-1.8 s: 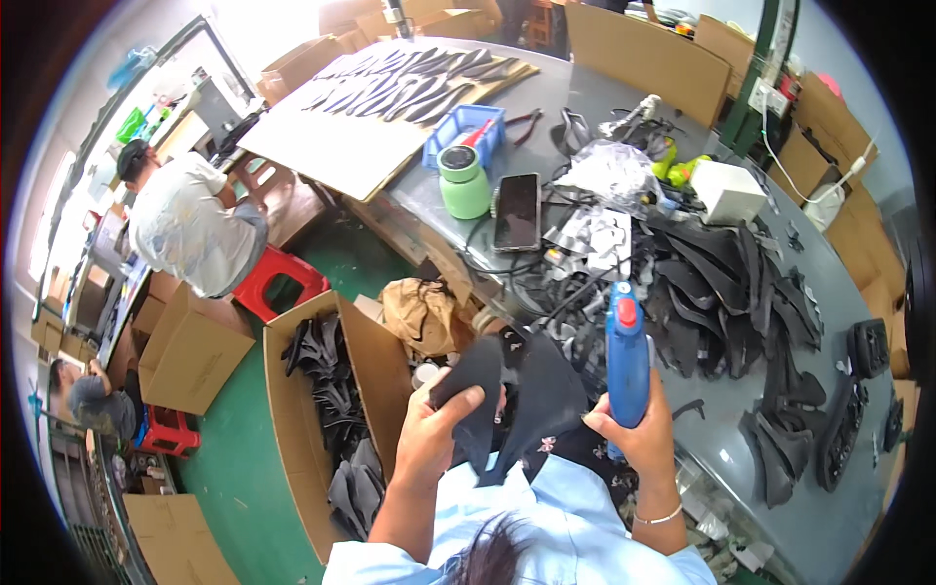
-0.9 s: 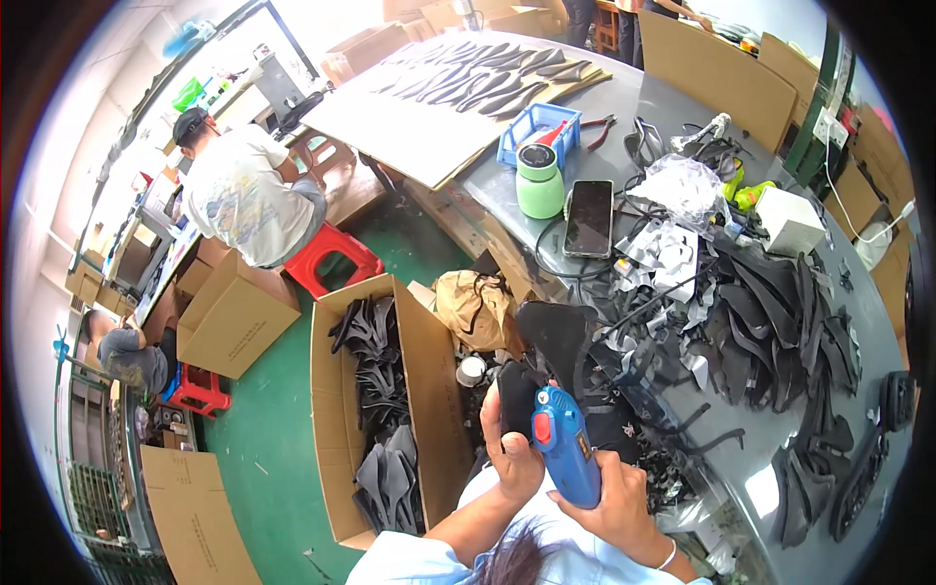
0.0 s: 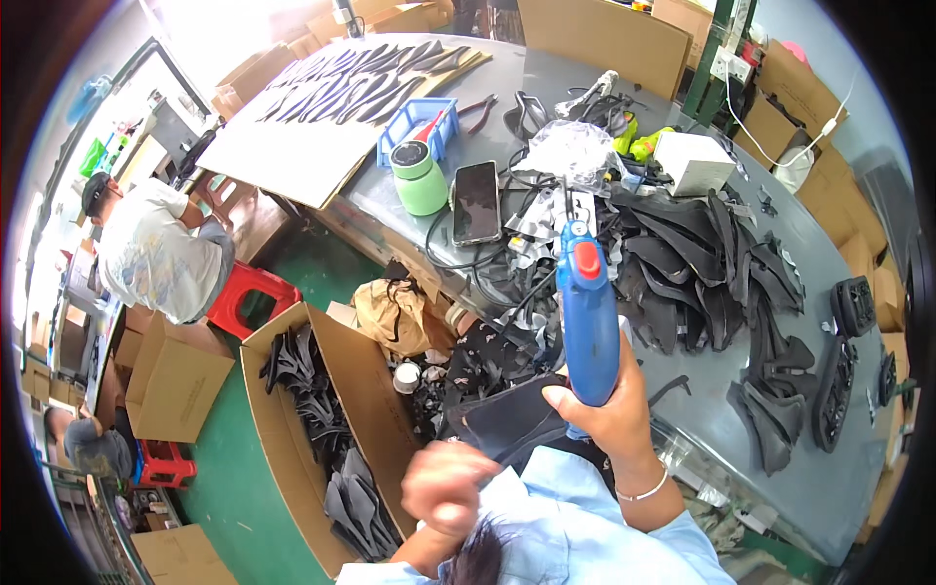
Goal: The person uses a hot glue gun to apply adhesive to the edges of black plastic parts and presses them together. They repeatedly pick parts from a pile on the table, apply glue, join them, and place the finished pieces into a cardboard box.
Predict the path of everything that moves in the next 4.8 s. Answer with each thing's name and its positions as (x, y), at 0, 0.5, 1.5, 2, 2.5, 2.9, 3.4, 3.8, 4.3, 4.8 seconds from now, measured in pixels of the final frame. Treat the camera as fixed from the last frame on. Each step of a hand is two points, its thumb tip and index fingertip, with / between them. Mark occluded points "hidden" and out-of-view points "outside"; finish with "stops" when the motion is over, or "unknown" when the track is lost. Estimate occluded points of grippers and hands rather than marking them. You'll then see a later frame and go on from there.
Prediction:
blue handheld power tool with red button: (588, 314) (590, 313) (512, 431) (511, 435) (503, 441) (500, 442) (492, 453) (491, 458) (511, 418) (487, 443)
black V-shaped part: (512, 414) (439, 436) (342, 426) (354, 421) (344, 440) (336, 389) (385, 391) (397, 413) (412, 394) (369, 426)
left hand: (479, 505)/(484, 472) (436, 432)/(481, 395) (384, 409)/(405, 376) (399, 414)/(392, 382) (412, 405)/(402, 383) (424, 413)/(425, 383) (460, 417)/(461, 386) (486, 418)/(483, 397) (483, 442)/(477, 423) (376, 379)/(378, 357)
right hand: (542, 399)/(573, 354) (533, 392)/(570, 354) (528, 474)/(539, 432) (522, 481)/(539, 439) (509, 492)/(532, 445) (523, 480)/(532, 445) (503, 506)/(522, 459) (500, 515)/(516, 467) (502, 481)/(524, 431) (498, 502)/(515, 450)

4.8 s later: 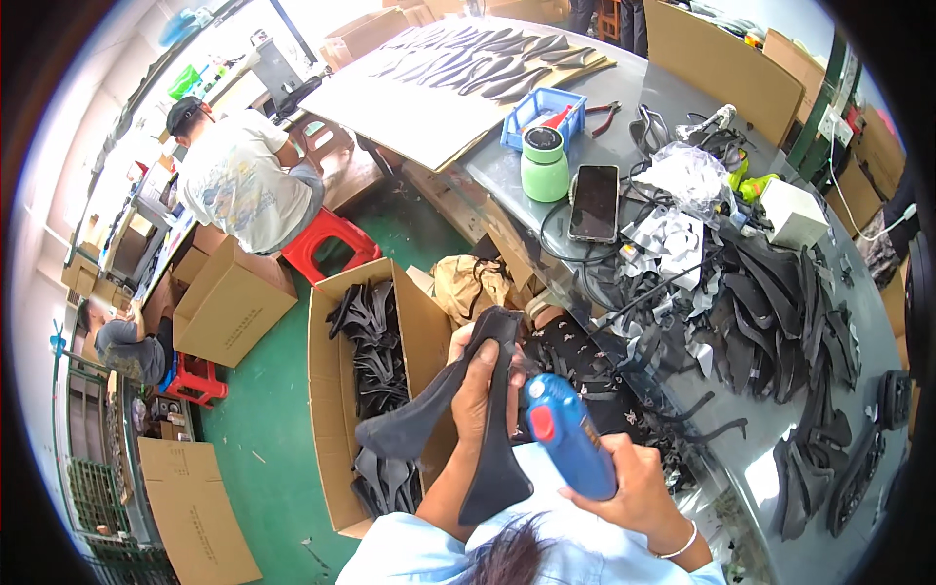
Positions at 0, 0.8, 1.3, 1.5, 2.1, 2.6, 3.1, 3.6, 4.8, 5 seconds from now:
blue handheld power tool with red button: (569, 436) (579, 434) (577, 443) (573, 444) (557, 441) (573, 428) (571, 426) (568, 432) (611, 389) (577, 428)
black V-shaped part: (461, 392) (435, 414) (404, 354) (396, 345) (439, 352) (478, 357) (472, 385) (483, 377) (507, 389) (467, 372)
left hand: (485, 347)/(488, 326) (516, 388)/(524, 355) (497, 392)/(511, 374) (505, 398)/(519, 381) (528, 402)/(546, 371) (475, 350)/(459, 317) (501, 375)/(490, 342) (515, 387)/(522, 353) (509, 389)/(520, 368) (475, 374)/(482, 357)
right hand: (560, 497)/(594, 449) (575, 485)/(608, 444) (589, 484)/(608, 450) (590, 484)/(606, 453) (567, 486)/(591, 452) (568, 479)/(600, 442) (560, 482)/(596, 442) (575, 479)/(598, 446) (588, 443)/(628, 408) (586, 471)/(607, 438)

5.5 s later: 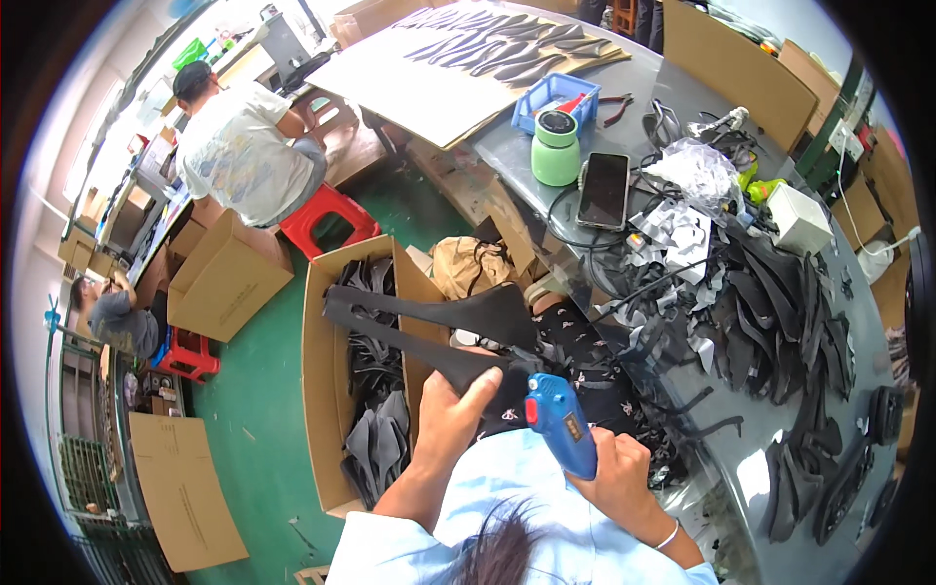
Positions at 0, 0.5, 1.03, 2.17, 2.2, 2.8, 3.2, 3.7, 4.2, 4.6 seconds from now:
blue handheld power tool with red button: (562, 424) (596, 410) (615, 405) (755, 392) (754, 384) (620, 392) (579, 422) (579, 427) (658, 363) (705, 333)
black V-shaped part: (461, 358) (382, 443) stops
black V-shaped part: (771, 288) (771, 288) (771, 288) (713, 338) (698, 345) (566, 333) (542, 340) (546, 351) (567, 388) (617, 396)
left hand: (486, 371)/(484, 357) (373, 439)/(389, 434) (569, 293)/(573, 298) (661, 353)/(668, 332) (648, 368)/(655, 347) (521, 353)/(578, 342) (522, 417)/(576, 357) (533, 407)/(574, 366) (533, 417)/(564, 382) (559, 487)/(572, 439)
right hand: (571, 463)/(593, 435) (585, 456)/(615, 424) (594, 446)/(632, 422) (707, 412)/(731, 410) (708, 403)/(734, 402) (590, 443)/(639, 414) (551, 482)/(600, 440) (548, 492)/(600, 445) (604, 430)/(655, 390) (650, 390)/(683, 364)

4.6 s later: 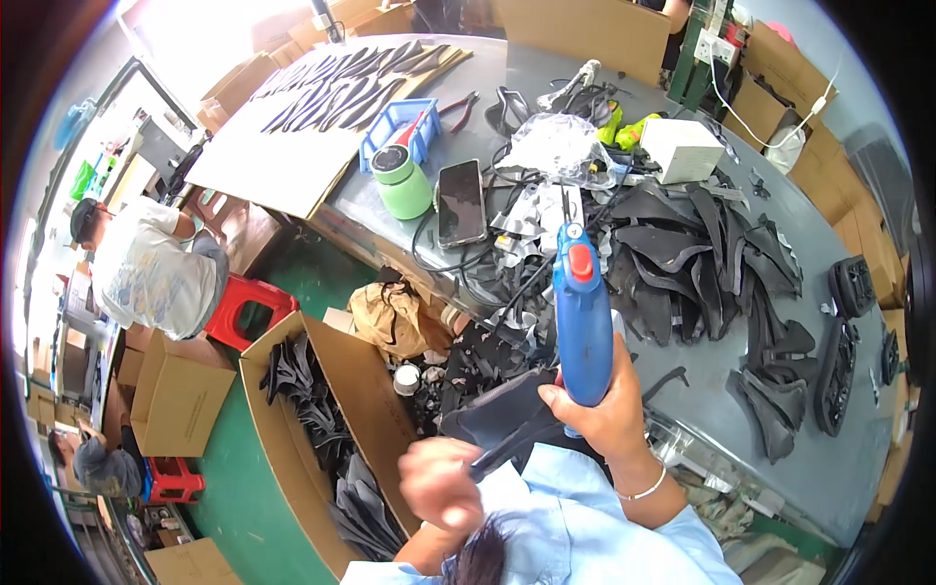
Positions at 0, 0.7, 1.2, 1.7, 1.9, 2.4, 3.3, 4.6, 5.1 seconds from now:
blue handheld power tool with red button: (584, 316) (497, 432) (491, 442) (506, 436) (502, 436) (499, 440) (491, 443) (501, 423) (481, 450)
black V-shaped part: (505, 414) (324, 455) (331, 472) (305, 444) (304, 445) (316, 459) (300, 414) (379, 413) (330, 443)
left hand: (480, 514)/(485, 463) (355, 438)/(357, 383) (369, 443)/(370, 390) (363, 406)/(386, 377) (380, 404)/(392, 377) (379, 415)/(372, 381) (416, 422)/(415, 392) (477, 444)/(472, 424) (349, 395)/(345, 369)
right hand: (542, 394)/(572, 354) (495, 497)/(526, 438) (492, 506)/(521, 449) (523, 479)/(536, 436) (526, 478)/(534, 436) (517, 486)/(531, 445) (513, 484)/(524, 449) (504, 474)/(522, 433) (497, 506)/(509, 453)

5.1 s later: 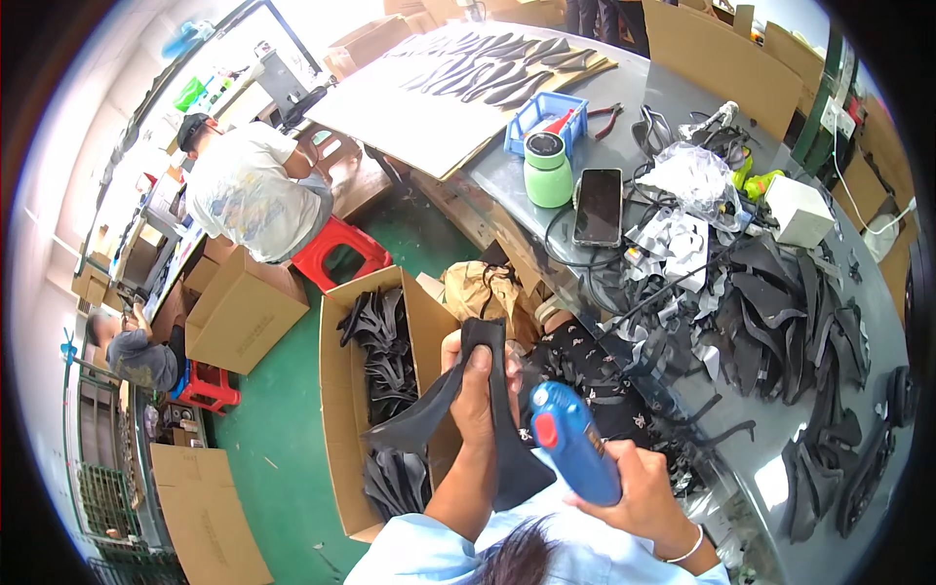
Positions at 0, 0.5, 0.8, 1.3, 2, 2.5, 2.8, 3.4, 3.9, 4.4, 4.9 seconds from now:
blue handheld power tool with red button: (573, 443) (578, 441) (579, 442) (583, 452) (563, 450) (580, 435) (578, 436) (578, 432) (573, 440) (569, 450) (681, 342)
black V-shaped part: (461, 395) (447, 426) (434, 418) (406, 354) (443, 356) (473, 358) (468, 382) (477, 389) (492, 386) (508, 412) (551, 401)
left hand: (472, 354)/(470, 329) (506, 385)/(499, 358) (520, 396)/(525, 371) (514, 409)/(526, 390) (545, 419)/(559, 388) (479, 353)/(463, 323) (498, 373)/(482, 345) (513, 386)/(494, 353) (521, 402)/(527, 365) (527, 436)/(540, 404) (568, 462)/(594, 432)
right hand: (567, 502)/(599, 453) (571, 497)/(608, 452) (578, 495)/(613, 451) (599, 491)/(617, 460) (569, 497)/(597, 461) (579, 483)/(608, 449) (570, 489)/(603, 450) (579, 478)/(607, 445) (584, 479)/(604, 452) (581, 487)/(602, 453) (627, 409)/(661, 375)

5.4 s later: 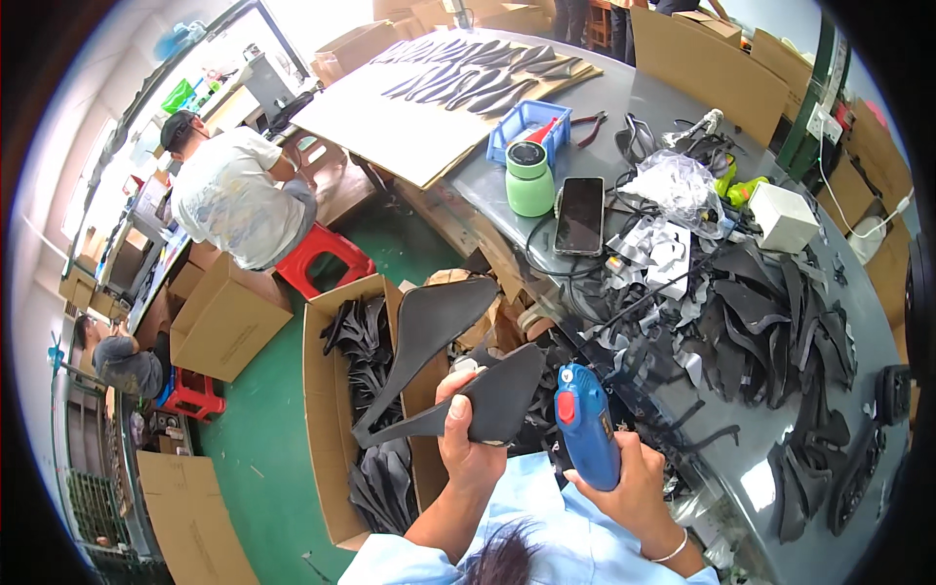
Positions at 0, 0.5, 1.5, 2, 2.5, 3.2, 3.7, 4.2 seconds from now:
blue handheld power tool with red button: (586, 427) (580, 436) (599, 427) (594, 427) (648, 439) (674, 429) (601, 427) (588, 427)
black V-shaped part: (468, 380) (457, 388) (370, 444) (390, 464) stops
black V-shaped part: (750, 306) (750, 306) (750, 306) (750, 306) (750, 306) (697, 275) (562, 340) (559, 363)
left hand: (456, 402)/(469, 373) (464, 405)/(474, 378) (368, 442)/(374, 441) (449, 420)/(453, 420) (720, 314)/(716, 335) (655, 288)/(657, 273) (547, 379)/(541, 369) (552, 402)/(546, 380)
right hand: (569, 477)/(610, 440) (579, 481)/(607, 447) (585, 476)/(615, 443) (578, 475)/(610, 443) (619, 472)/(655, 452) (637, 460)/(673, 446) (587, 468)/(619, 445) (574, 475)/(608, 446)

